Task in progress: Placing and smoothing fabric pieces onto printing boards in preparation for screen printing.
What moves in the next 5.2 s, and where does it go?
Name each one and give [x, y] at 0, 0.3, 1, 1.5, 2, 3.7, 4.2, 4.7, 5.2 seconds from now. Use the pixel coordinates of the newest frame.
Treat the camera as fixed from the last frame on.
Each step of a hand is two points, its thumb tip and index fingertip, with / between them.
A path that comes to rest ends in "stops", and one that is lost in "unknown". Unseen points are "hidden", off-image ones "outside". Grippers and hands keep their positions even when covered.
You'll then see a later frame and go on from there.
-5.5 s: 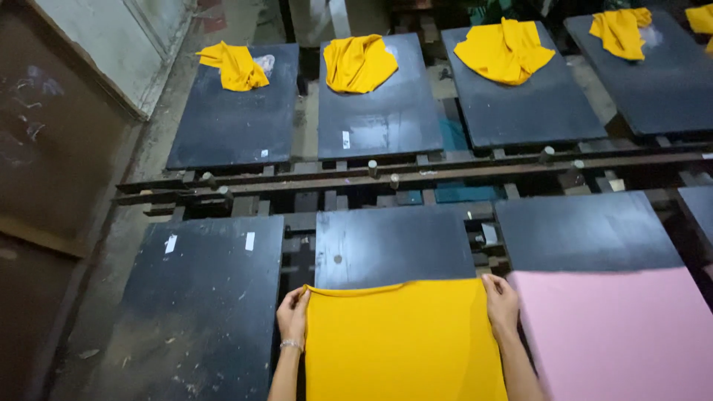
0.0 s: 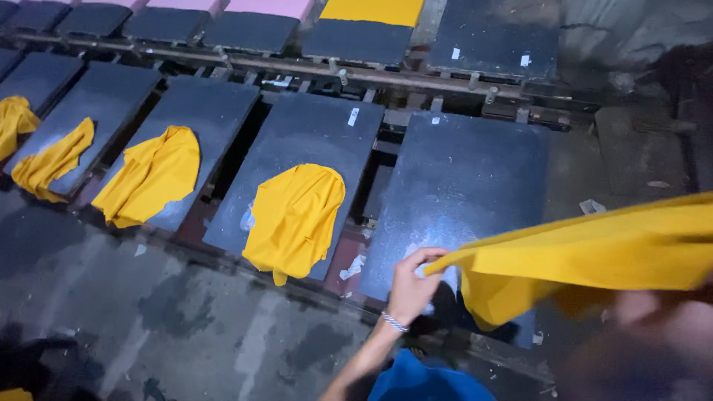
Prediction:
yellow fabric piece: [579, 256] [552, 235] [509, 112] [476, 207] [460, 236] [445, 206] [357, 189] [357, 189] [444, 231]
left hand: [443, 267]/[447, 251] [372, 197]/[375, 194] [384, 133]/[386, 131] [374, 240]/[366, 232] [363, 275]/[353, 263] [438, 205]/[432, 183] [323, 293]/[336, 288] [310, 232]/[319, 226] [412, 190]/[410, 183]
right hand: [688, 234]/[642, 232] outside [648, 171]/[656, 167] [566, 289]/[571, 291] [571, 332]/[580, 345] [476, 185]/[503, 175] unknown

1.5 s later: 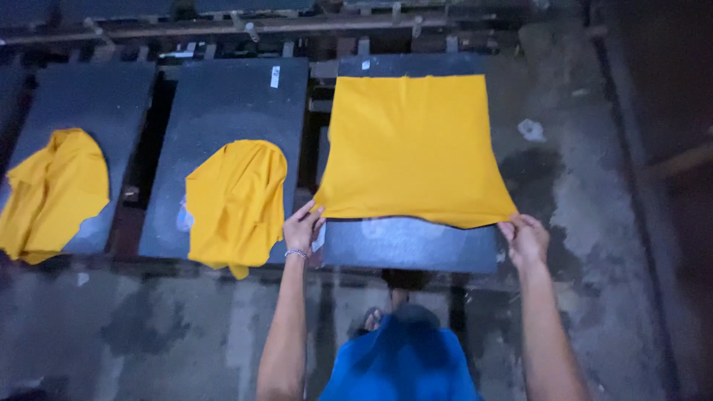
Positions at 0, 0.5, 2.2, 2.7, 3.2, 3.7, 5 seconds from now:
yellow fabric piece: [412, 150] [398, 184] [380, 156] [284, 155] [284, 155] [388, 186] [379, 186]
yellow fabric piece: [236, 205] [236, 205] [236, 205] [236, 205] [236, 205] [236, 205] [251, 189]
left hand: [318, 206]/[309, 199] [312, 245]/[301, 234] [376, 155]/[366, 133] [277, 272]/[290, 263] [245, 212]/[255, 204] [347, 145]/[345, 137] [214, 257]/[221, 261]
right hand: [507, 213]/[511, 213] [514, 251]/[523, 261] [411, 128]/[435, 112] unknown

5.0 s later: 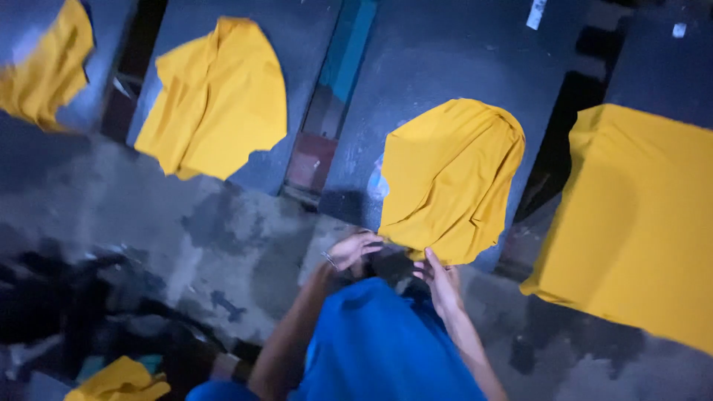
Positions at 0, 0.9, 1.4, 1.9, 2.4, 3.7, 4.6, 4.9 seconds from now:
yellow fabric piece: [450, 180] [587, 10] [460, 60] [439, 132] [429, 169] [445, 153] [408, 154] [408, 154]
left hand: [390, 245]/[391, 247] outside [340, 90]/[330, 72] [325, 179]/[316, 153] [316, 214]/[307, 184] [440, 127]/[429, 95] [200, 219]/[205, 216] [165, 160]/[170, 166]
right hand: [431, 253]/[431, 258] outside [562, 140]/[563, 156] [524, 228]/[528, 237] [519, 265]/[523, 275] [464, 113]/[502, 93] [228, 213]/[254, 211] [206, 183]/[223, 182]

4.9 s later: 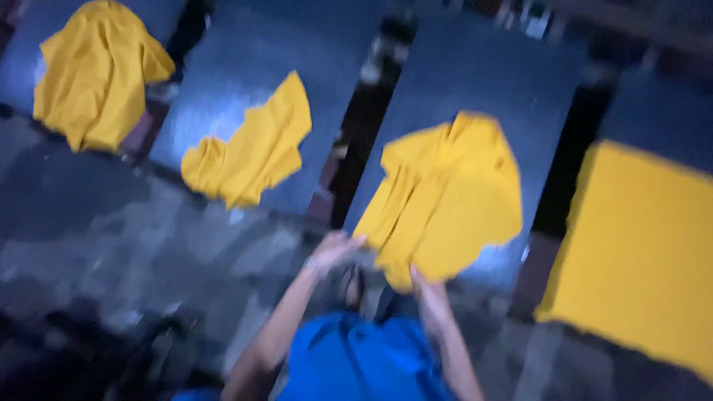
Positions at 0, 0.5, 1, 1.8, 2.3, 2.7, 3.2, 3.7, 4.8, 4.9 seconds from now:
yellow fabric piece: [443, 200] [550, 95] [525, 28] [460, 169] [452, 197] [458, 185] [463, 183] [468, 170] [421, 174] [421, 174]
yellow fabric piece: [252, 147] [252, 147] [252, 147] [252, 147] [252, 147] [252, 147] [252, 147] [252, 147] [244, 167] [229, 148]
left hand: [366, 242]/[357, 244] outside/[412, 12] [415, 13]/outside [348, 213]/[340, 193] [338, 240]/[330, 220] [372, 238]/[372, 220] [460, 131]/[442, 104] [438, 169]/[437, 139] [194, 170]/[203, 164] [177, 141]/[192, 133]
right hand: [417, 269]/[419, 264] outside [669, 95]/[664, 94] [535, 271]/[531, 274] [528, 297]/[526, 299] [492, 273]/[528, 265] [486, 147]/[514, 130] [469, 165]/[498, 150] [284, 220]/[288, 213] [285, 194]/[289, 184]

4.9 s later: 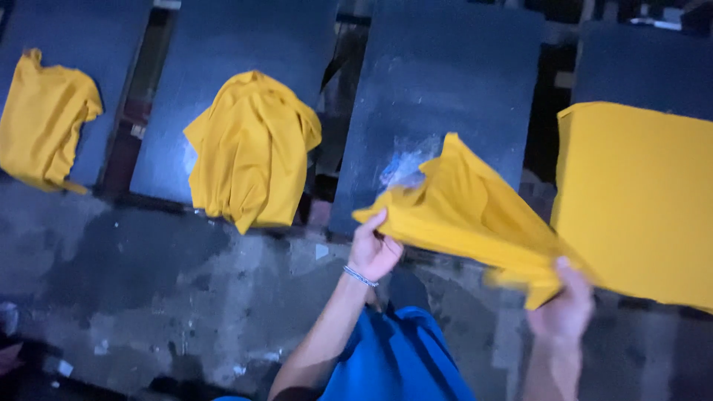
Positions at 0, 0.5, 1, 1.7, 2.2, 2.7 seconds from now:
yellow fabric piece: [468, 217] [556, 6] [480, 44] [440, 126] [432, 156] [432, 163]
left hand: [387, 213]/[397, 201] outside [372, 40]/[352, 13] [338, 181]/[327, 162] [326, 214]/[315, 194] [326, 234]/[315, 214]
right hand: [560, 264]/[551, 249] outside [628, 84]/[640, 82] [533, 221]/[542, 222] [530, 256]/[539, 257] [518, 269]/[529, 269]

